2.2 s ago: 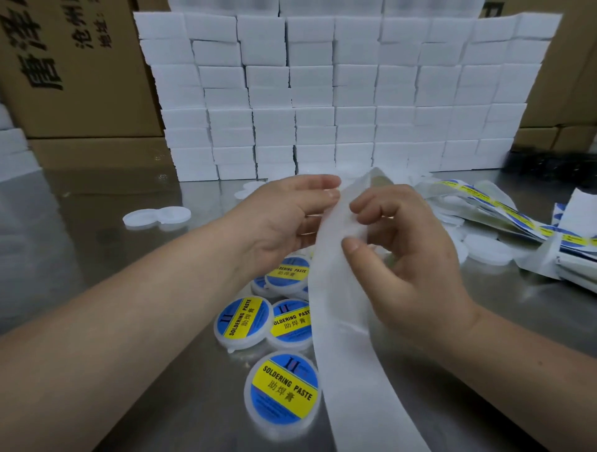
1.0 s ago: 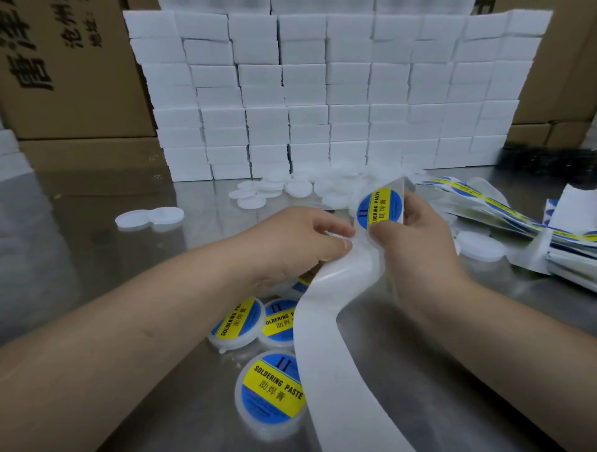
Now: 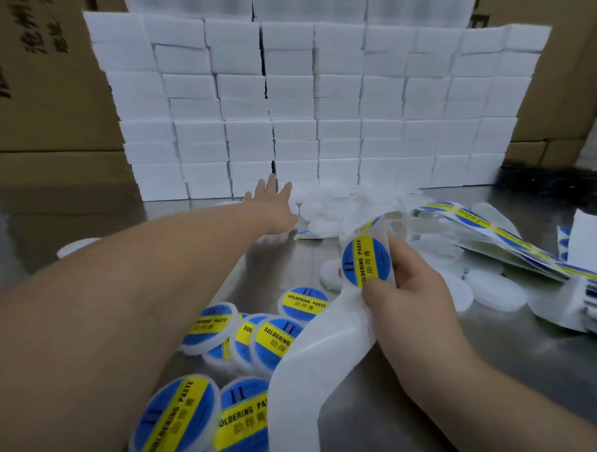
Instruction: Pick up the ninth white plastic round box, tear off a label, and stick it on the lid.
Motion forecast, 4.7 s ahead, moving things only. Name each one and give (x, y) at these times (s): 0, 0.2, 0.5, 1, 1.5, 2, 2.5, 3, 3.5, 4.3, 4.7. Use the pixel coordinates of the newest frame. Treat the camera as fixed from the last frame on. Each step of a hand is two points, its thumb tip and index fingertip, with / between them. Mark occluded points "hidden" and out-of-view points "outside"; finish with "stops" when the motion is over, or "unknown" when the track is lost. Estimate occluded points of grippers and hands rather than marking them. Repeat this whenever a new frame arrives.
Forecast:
long white label backing strip: (343, 322) (341, 321) (341, 321) (337, 322) (335, 323) (334, 324) (337, 322) (337, 336) (321, 348) (347, 357) (346, 367)
white plastic round box: hidden hidden hidden hidden hidden (286, 212) (271, 169) (280, 244) (280, 266) (282, 277) (284, 279)
round blue and yellow label: (366, 261) (362, 258) (361, 259) (355, 261) (353, 263) (351, 265) (352, 263) (337, 255) (316, 263) (315, 269) (312, 271)
left hand: (290, 215)/(287, 181) (287, 215)/(282, 202) (281, 201)/(277, 193) (271, 215)/(270, 206) (278, 205)/(273, 192) (280, 213)/(278, 208) (260, 169)/(261, 170) (308, 245)/(317, 214) (305, 258)/(320, 248) (329, 289)/(321, 253) (320, 284)/(320, 250)
right hand: (365, 287)/(340, 241) (362, 287)/(337, 247) (363, 289)/(337, 241) (361, 287)/(338, 237) (360, 290)/(339, 234) (359, 292)/(338, 235) (354, 286)/(335, 244) (336, 265)/(317, 264) (308, 288)/(289, 267) (329, 286)/(312, 302) (327, 286)/(302, 303)

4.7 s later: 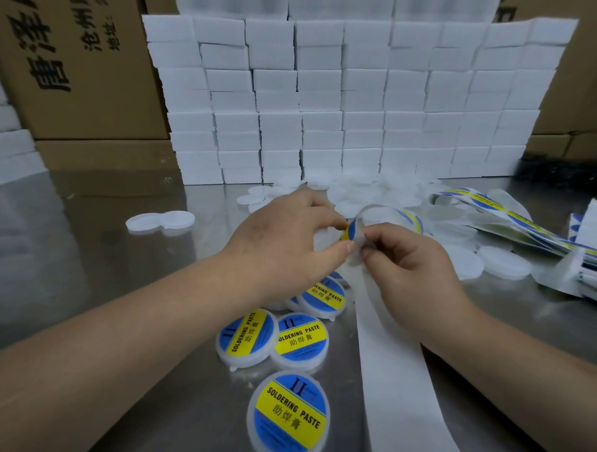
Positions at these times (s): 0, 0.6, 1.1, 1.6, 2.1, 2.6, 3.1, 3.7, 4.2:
long white label backing strip: (375, 303) (379, 286) (375, 297) (380, 302) (383, 298) (374, 303) (373, 307) stops
white plastic round box: (326, 239) (266, 182) (297, 204) (308, 219) (285, 202) (305, 214) (324, 220) (333, 225) (334, 225)
round blue and yellow label: (349, 232) (308, 180) (344, 209) (351, 217) (370, 209) (343, 221) (334, 227) stops
left hand: (357, 239)/(354, 219) (289, 165)/(285, 180) (325, 189)/(309, 180) (331, 228)/(305, 207) (302, 196)/(287, 189) (307, 200)/(320, 189) (313, 203)/(341, 180) (341, 209)/(352, 187) (340, 211)/(355, 187)
right hand: (359, 246)/(344, 252) (379, 233)/(388, 181) (379, 229)/(356, 242) (366, 225)/(363, 245) (382, 218)/(376, 235) (357, 233)/(345, 231) (348, 235)/(342, 242) (352, 232)/(350, 244) (353, 231)/(352, 247)

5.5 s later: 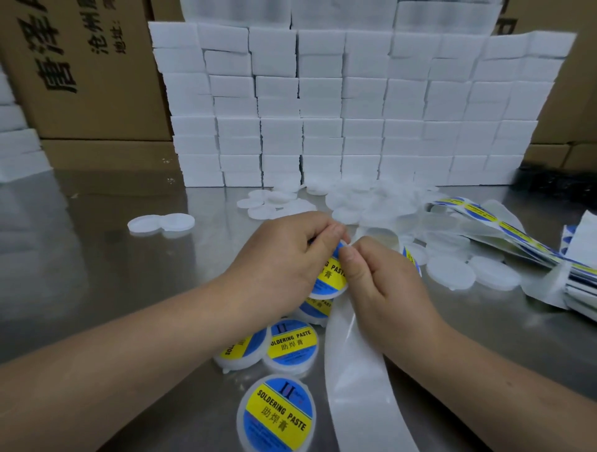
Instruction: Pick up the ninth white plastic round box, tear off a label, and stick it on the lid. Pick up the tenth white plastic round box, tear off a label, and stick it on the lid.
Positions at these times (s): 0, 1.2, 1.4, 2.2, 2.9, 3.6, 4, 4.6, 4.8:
long white label backing strip: (345, 326) (342, 305) (338, 301) (353, 282) (357, 274) (339, 305) (340, 298) (343, 312) (342, 312)
white plastic round box: (326, 271) (301, 305) stops
white plastic round box: (288, 214) (288, 214) (288, 214) (288, 214) (286, 219) (295, 196) (303, 254) (305, 267) (299, 261)
round blue and yellow label: (328, 271) (301, 303) stops
round blue and yellow label: hidden hidden hidden (387, 239) (374, 234) (349, 241) (347, 231) (336, 256) (331, 249)
left hand: (345, 221)/(351, 245) (329, 223)/(342, 217) (345, 224)/(361, 225) (359, 255)/(374, 251) (288, 211)/(288, 188) (299, 197)/(328, 175) (317, 245)/(340, 234) (341, 271)/(332, 251) (340, 263)/(332, 246)
right hand: (342, 245)/(352, 279) (359, 262)/(344, 256) (358, 264)/(343, 255) (377, 239)/(375, 239) (367, 252)/(358, 244) (351, 274)/(325, 266) (336, 253)/(325, 254) (347, 272)/(326, 281) (347, 268)/(319, 278)

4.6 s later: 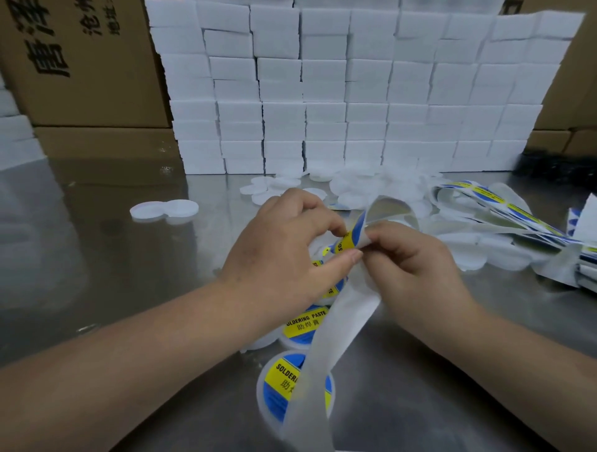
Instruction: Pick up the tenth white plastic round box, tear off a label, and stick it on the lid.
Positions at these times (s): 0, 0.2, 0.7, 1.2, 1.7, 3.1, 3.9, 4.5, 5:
long white label backing strip: (359, 291) (360, 290) (367, 272) (372, 285) (373, 286) (368, 301) (367, 303) (377, 296) (365, 307)
white plastic round box: (322, 246) (316, 239) (257, 205) (293, 223) (300, 231) (322, 232) (323, 233) (317, 222) (345, 249)
round blue and yellow label: (352, 235) (348, 227) (301, 196) (346, 220) (346, 222) (328, 234) (326, 235) (319, 223) (346, 250)
left hand: (358, 250)/(347, 230) (357, 241)/(347, 225) (284, 184)/(284, 206) (325, 211)/(318, 210) (333, 237)/(309, 218) (325, 214)/(336, 192) (331, 218)/(338, 194) (316, 228)/(337, 184) (353, 228)/(379, 218)
right hand: (363, 251)/(342, 260) (363, 247)/(336, 256) (369, 235)/(368, 177) (367, 226)/(348, 247) (360, 224)/(357, 241) (339, 249)/(329, 249) (340, 248)/(332, 255) (365, 224)/(343, 241) (340, 244)/(345, 260)

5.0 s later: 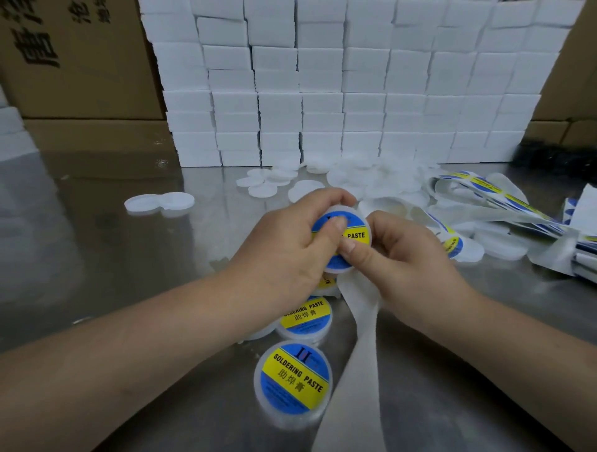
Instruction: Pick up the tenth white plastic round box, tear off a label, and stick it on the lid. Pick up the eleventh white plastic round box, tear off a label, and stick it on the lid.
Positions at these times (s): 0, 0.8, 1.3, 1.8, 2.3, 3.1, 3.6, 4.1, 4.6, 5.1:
long white label backing strip: (362, 296) (346, 286) (338, 260) (354, 248) (382, 271) (372, 262) (372, 271) (371, 280) stops
white plastic round box: (341, 239) (289, 273) stops
white plastic round box: (306, 191) (306, 191) (306, 191) (306, 191) (310, 187) (314, 184) (332, 183) (337, 215) (332, 220) (296, 181)
round blue and yellow label: (342, 240) (289, 270) stops
round blue and yellow label: hidden hidden hidden (395, 188) (387, 202) (377, 196) (369, 197) (358, 209) (348, 218) (340, 192)
left hand: (350, 218)/(377, 207) (311, 227)/(310, 203) (332, 198)/(349, 191) (339, 221)/(362, 212) (335, 189)/(347, 202) (307, 176)/(308, 186) (358, 186)/(355, 163) (376, 229)/(371, 196) (364, 224)/(355, 206) (326, 172)/(312, 161)
right hand: (337, 234)/(342, 250) (357, 248)/(333, 228) (372, 230)/(346, 219) (401, 187)/(377, 197) (375, 232)/(363, 200) (370, 236)/(351, 197) (357, 222)/(351, 190) (360, 224)/(350, 222) (360, 230)/(352, 237) (356, 231)/(350, 219)

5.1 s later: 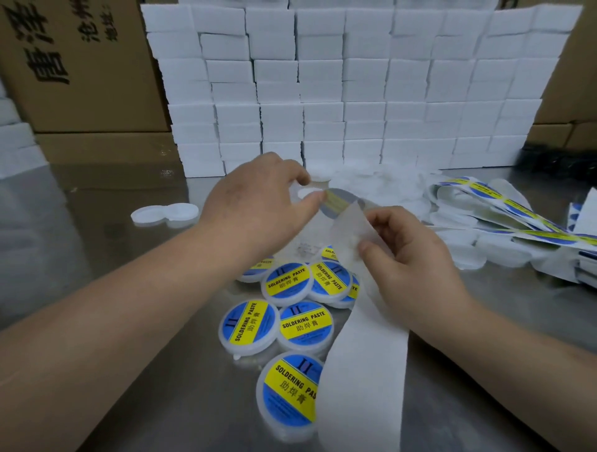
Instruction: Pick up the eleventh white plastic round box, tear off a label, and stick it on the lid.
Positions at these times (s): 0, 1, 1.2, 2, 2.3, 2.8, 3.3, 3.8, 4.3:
white plastic round box: (297, 193) (297, 195) (299, 197) (306, 212) (320, 221) (333, 230) (332, 231) (333, 231) (339, 224)
round blue and yellow label: (340, 203) (345, 201) (353, 203) (344, 220) (335, 228) (337, 231) (335, 232) (336, 233) (341, 227)
left hand: (326, 184)/(313, 173) (324, 175)/(313, 173) (331, 184)/(315, 171) (309, 178)/(330, 175) (321, 185)/(349, 178) (355, 212)/(364, 194) (357, 217)/(366, 194) (357, 214)/(369, 195) (361, 214)/(377, 182)
right hand: (356, 241)/(349, 230) (370, 226)/(358, 242) (386, 202)/(365, 238) (359, 222)/(353, 235) (349, 228)/(341, 235) (350, 228)/(353, 252) (351, 228)/(349, 255) (353, 225)/(355, 252) (350, 226)/(362, 256)

